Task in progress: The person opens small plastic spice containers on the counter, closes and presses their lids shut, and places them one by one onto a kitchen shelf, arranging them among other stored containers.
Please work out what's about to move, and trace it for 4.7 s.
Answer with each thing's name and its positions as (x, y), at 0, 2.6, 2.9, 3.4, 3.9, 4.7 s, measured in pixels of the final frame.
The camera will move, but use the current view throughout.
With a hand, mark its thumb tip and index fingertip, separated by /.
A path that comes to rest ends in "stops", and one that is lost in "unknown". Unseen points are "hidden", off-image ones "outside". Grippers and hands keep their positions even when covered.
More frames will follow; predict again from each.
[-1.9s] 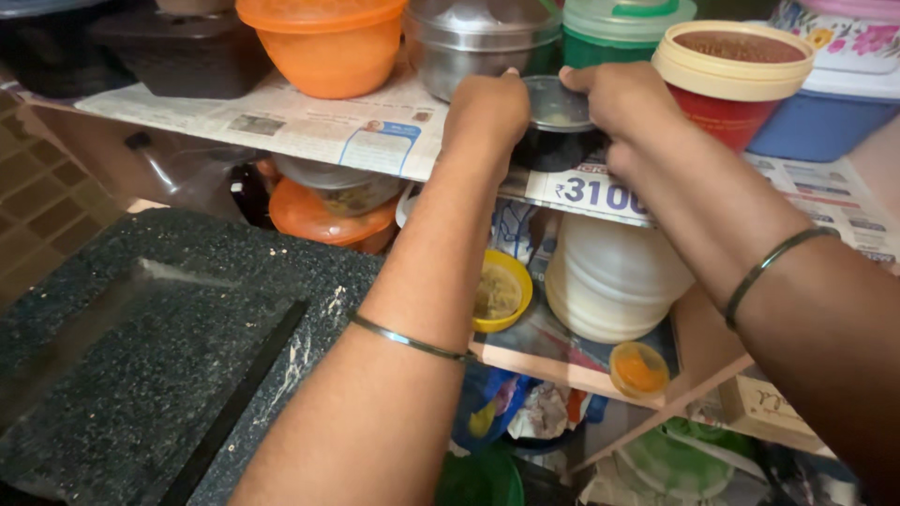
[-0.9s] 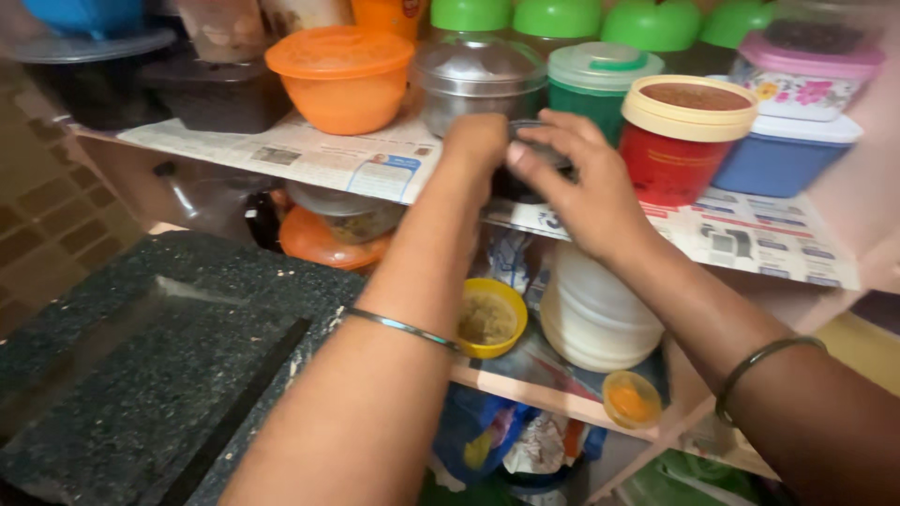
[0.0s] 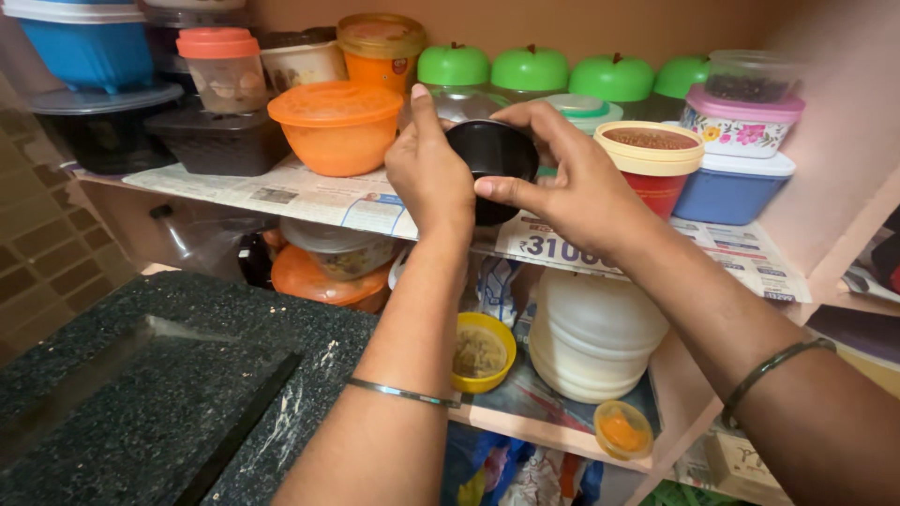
small black container with clear lid: (492, 166) hidden (524, 137) (540, 147) (529, 187) (541, 179)

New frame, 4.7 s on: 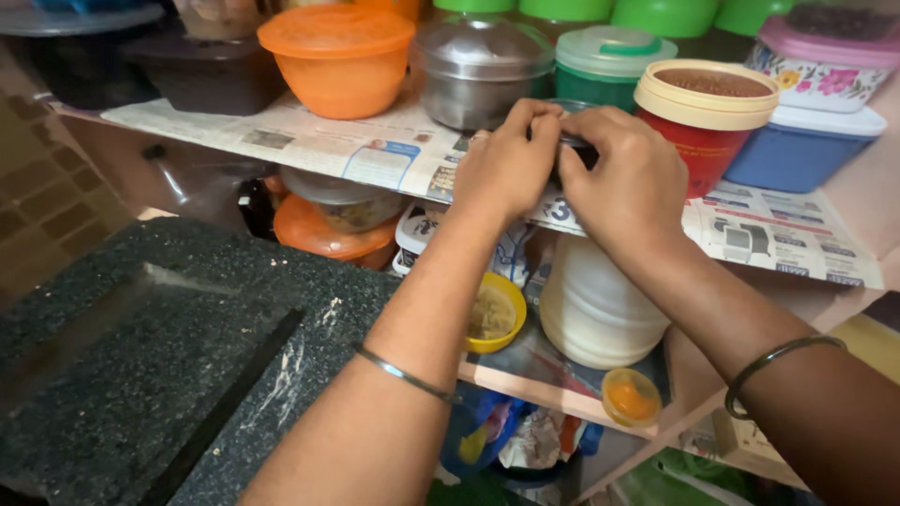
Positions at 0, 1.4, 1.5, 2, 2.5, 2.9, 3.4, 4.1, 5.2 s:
small black container with clear lid: (571, 135) (542, 137) (550, 138) hidden hidden hidden (550, 138) stops
small clear container of dark spice: (844, 17) (844, 17) (844, 17) (844, 17) (844, 17) (844, 17) (844, 17) (844, 17) outside
round clear plastic lid: hidden hidden hidden hidden outside outside (353, 308) outside outside
left hand: (548, 123)/(550, 114) (534, 131)/(527, 100) (492, 142)/(490, 105) (45, 396)/(83, 366) outside outside (325, 304)/(337, 276) outside outside
right hand: (564, 149)/(565, 129) (551, 159)/(558, 118) (539, 156)/(552, 111) outside outside outside (373, 322)/(361, 302) outside outside

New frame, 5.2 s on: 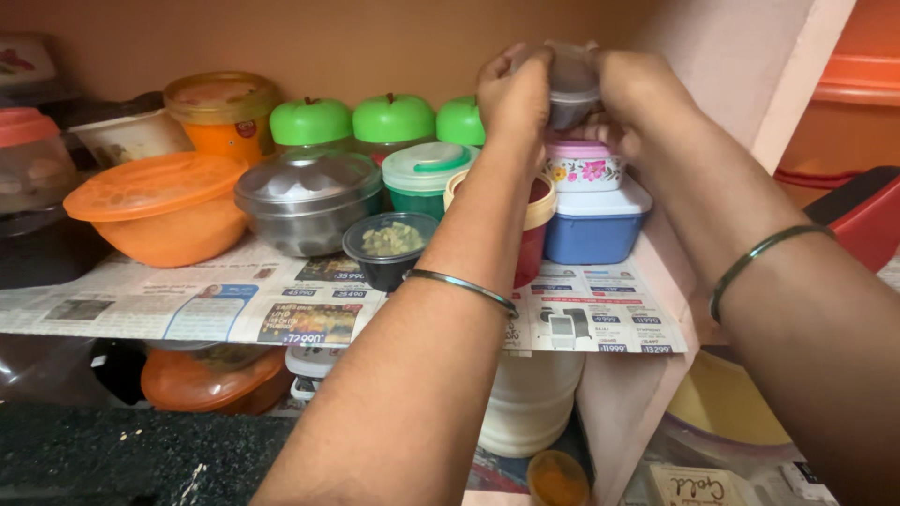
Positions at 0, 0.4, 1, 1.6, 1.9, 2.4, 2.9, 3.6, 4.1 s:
small clear container of dark spice: (571, 96) (573, 82) (494, 87) (535, 78) (573, 67) (582, 109) (585, 110) (569, 133) (552, 156)
round clear plastic lid: (570, 62) (573, 49) (493, 59) (535, 53) (572, 46) hidden hidden hidden (550, 137)
left hand: (544, 46)/(519, 45) (549, 35)/(526, 27) (413, 62)/(453, 58) (482, 52)/(526, 51) (531, 35)/(559, 38) (559, 75)/(570, 91) (564, 85)/(562, 82) (532, 61)/(527, 59) (258, 67)/(307, 66)
right hand: (596, 47)/(578, 73) (602, 22)/(585, 79) (479, 60)/(479, 47) (501, 108)/(512, 54) (550, 87)/(562, 38) (572, 115)/(574, 95) (572, 132)/(575, 87) (546, 99)/(568, 60) (247, 135)/(211, 119)

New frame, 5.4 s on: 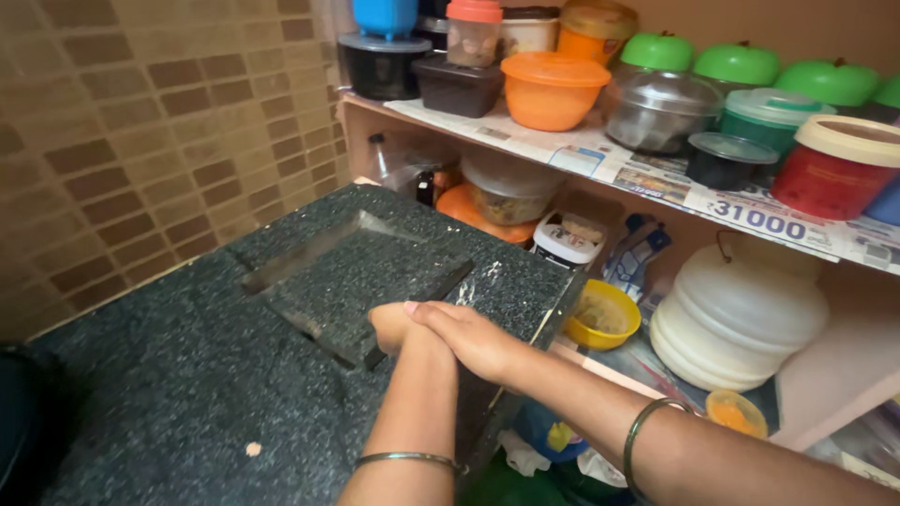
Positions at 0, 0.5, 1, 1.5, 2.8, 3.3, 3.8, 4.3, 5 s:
small clear container of dark spice: hidden hidden hidden hidden outside outside outside (861, 55) (858, 73)
round clear plastic lid: hidden hidden hidden hidden outside outside outside (869, 36) (863, 57)
left hand: (387, 312)/(406, 309) (366, 333)/(392, 328) (348, 276)/(371, 272) (552, 132)/(580, 141) (784, 150)/(731, 101) (763, 178)/(734, 87) (748, 176)/(721, 94) (744, 178)/(721, 98) (743, 177)/(725, 106)
right hand: (417, 309)/(402, 319) (402, 331)/(387, 345) (464, 280)/(453, 282) (714, 155)/(740, 123) outside outside outside (874, 63)/(894, 40) (866, 77)/(891, 62)

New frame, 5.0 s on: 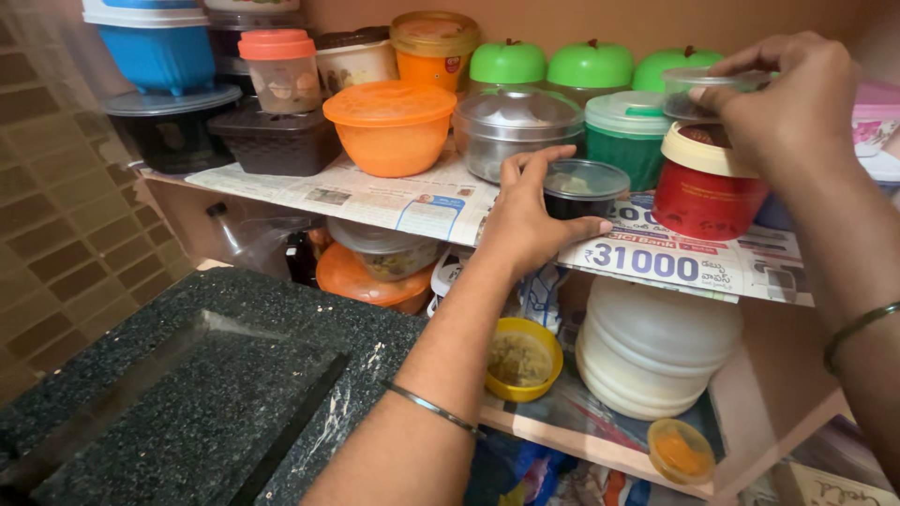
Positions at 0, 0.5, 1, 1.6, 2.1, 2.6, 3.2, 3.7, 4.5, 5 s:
small black container with clear lid: (582, 191) (591, 191) (601, 191) (435, 172) (240, 132) (206, 149) (204, 150) (288, 47) (437, 36) (563, 5)
small clear container of dark spice: (699, 96) (663, 87) (664, 83) (649, 76) stops
round clear plastic lid: (700, 76) (661, 67) (656, 61) (670, 64) (670, 64) (670, 64) (670, 64) (670, 64) (670, 64) (678, 55)
left hand: (606, 233)/(567, 146) (608, 230)/(578, 174) (612, 230)/(581, 173) (467, 186)/(399, 106) (300, 151)/(216, 95) (260, 166)/(187, 130) (259, 160)/(180, 126) (332, 84)/(241, 33) (483, 87)/(403, 31) (606, 29)/(507, 1)
right hand: (709, 93)/(732, 72) (665, 93)/(686, 70) (656, 72)/(673, 44) (444, 149)/(453, 125) (267, 136)/(270, 122) (257, 88)/(262, 81) (245, 114)/(250, 114) (290, 53)/(305, 34) (446, 40)/(459, 20) (594, 34)/(598, 15)

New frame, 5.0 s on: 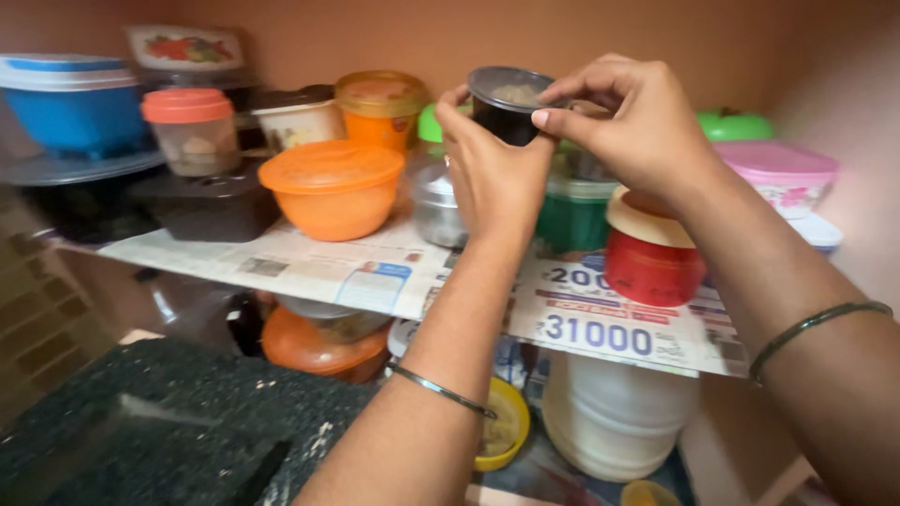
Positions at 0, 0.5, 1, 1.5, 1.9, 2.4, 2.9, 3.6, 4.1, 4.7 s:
small black container with clear lid: (509, 105) (579, 108) (710, 105) (791, 134) (802, 139) stops
small clear container of dark spice: (584, 157) (634, 141) (824, 54) (830, 40) (613, 97) (576, 144) (602, 147) stops
round clear plastic lid: (626, 132) (634, 125) (831, 37) (840, 19) (616, 78) (577, 129) (605, 132) stops
left hand: (555, 116)/(457, 85) (623, 101)/(509, 83) (754, 104)/(637, 88) (794, 185)/(709, 88) (576, 119)/(578, 81) (531, 186)/(531, 167) (542, 180)/(540, 157) (585, 218)/(583, 161) (591, 217)/(603, 183) (585, 227)/(605, 193)
right hand: (544, 121)/(547, 102) (613, 158)/(626, 123) (816, 49)/(850, 32) (836, 43)/(865, 12) (626, 106)/(639, 79) (574, 161)/(595, 125) (593, 162)/(613, 132) (671, 151)/(659, 137) (646, 195)/(647, 193) (651, 190)/(655, 207)

